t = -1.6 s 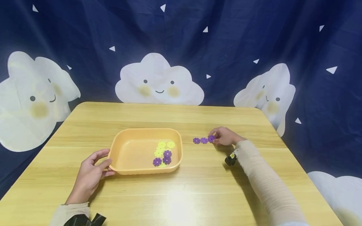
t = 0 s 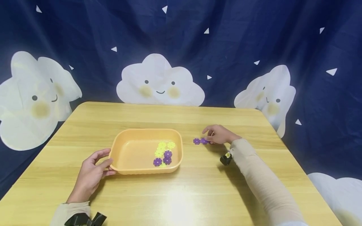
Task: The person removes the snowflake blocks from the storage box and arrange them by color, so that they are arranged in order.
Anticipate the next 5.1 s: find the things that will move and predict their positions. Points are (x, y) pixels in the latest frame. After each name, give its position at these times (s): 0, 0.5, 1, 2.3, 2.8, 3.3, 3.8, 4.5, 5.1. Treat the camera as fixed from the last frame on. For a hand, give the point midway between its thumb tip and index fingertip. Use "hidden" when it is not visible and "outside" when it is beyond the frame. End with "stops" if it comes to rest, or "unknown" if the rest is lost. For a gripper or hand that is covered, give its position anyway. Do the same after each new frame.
purple snowflake block: (157, 162) (157, 162) (157, 162) (157, 162) (158, 163) (150, 158) (145, 152) stops
right hand: (203, 137) (193, 134) (180, 131) (150, 141) (142, 150) (136, 147) (136, 142) (143, 154) (144, 154)

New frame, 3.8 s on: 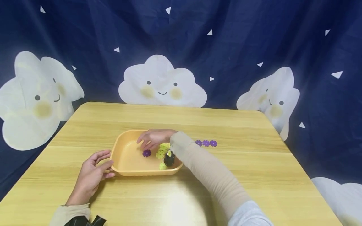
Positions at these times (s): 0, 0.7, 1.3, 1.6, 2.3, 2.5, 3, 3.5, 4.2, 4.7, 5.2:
purple snowflake block: (147, 153) (146, 153) (147, 153) (145, 154) (144, 156) (145, 156) (144, 150) (145, 143) (159, 137) (173, 134) (191, 133)
right hand: (138, 143) (144, 155) (146, 155) (145, 155) (143, 157) (144, 158) (145, 151) (143, 145) (156, 138) (171, 135) (190, 133)

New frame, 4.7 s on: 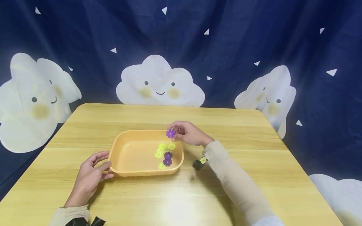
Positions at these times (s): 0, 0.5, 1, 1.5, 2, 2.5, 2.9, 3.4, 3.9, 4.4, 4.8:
purple snowflake block: (171, 134) (189, 132) (201, 134) (209, 136) (218, 138) (221, 140) (220, 141) stops
right hand: (169, 135) (188, 133) (201, 135) (210, 137) (218, 139) (221, 142) (219, 142) (219, 143) (218, 143) (214, 138) (206, 135)

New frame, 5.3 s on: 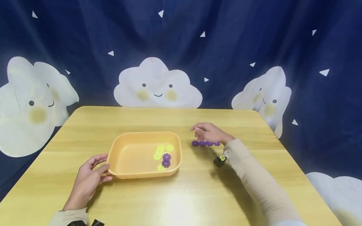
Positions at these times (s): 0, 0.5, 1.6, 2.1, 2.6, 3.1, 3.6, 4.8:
purple snowflake block: (166, 158) (166, 158) (166, 158) (165, 157) (152, 158) (142, 154) (142, 154) (142, 150)
yellow snowflake block: (157, 156) (157, 156) (157, 156) (157, 156) (148, 157) (139, 155) stops
right hand: (192, 131) (179, 129) (157, 138) (149, 146) (138, 147) (134, 144) (140, 151) (139, 152)

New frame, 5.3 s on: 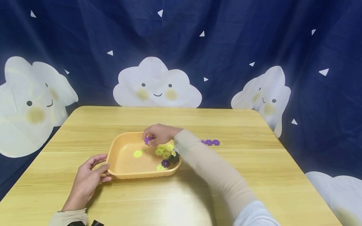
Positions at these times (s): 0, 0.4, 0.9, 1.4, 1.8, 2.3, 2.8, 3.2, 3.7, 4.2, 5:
purple snowflake block: (149, 141) (158, 134) (173, 128) (191, 128) (202, 130) (213, 134) (220, 137) (223, 139) (223, 142) stops
right hand: (145, 143) (154, 137) (170, 131) (188, 130) (200, 132) (211, 136) (219, 138) (222, 140) (222, 144) (221, 142) (200, 133)

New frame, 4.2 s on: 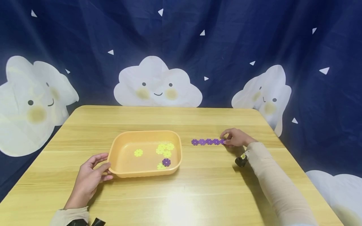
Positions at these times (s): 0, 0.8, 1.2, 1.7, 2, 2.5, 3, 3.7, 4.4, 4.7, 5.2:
purple snowflake block: (166, 163) (166, 163) (166, 163) (166, 163) (166, 163) (166, 162) (159, 158) (148, 152) stops
right hand: (222, 141) (200, 132) (188, 132) (176, 129) (167, 132) (152, 146) (144, 144) (136, 139) (147, 152) stops

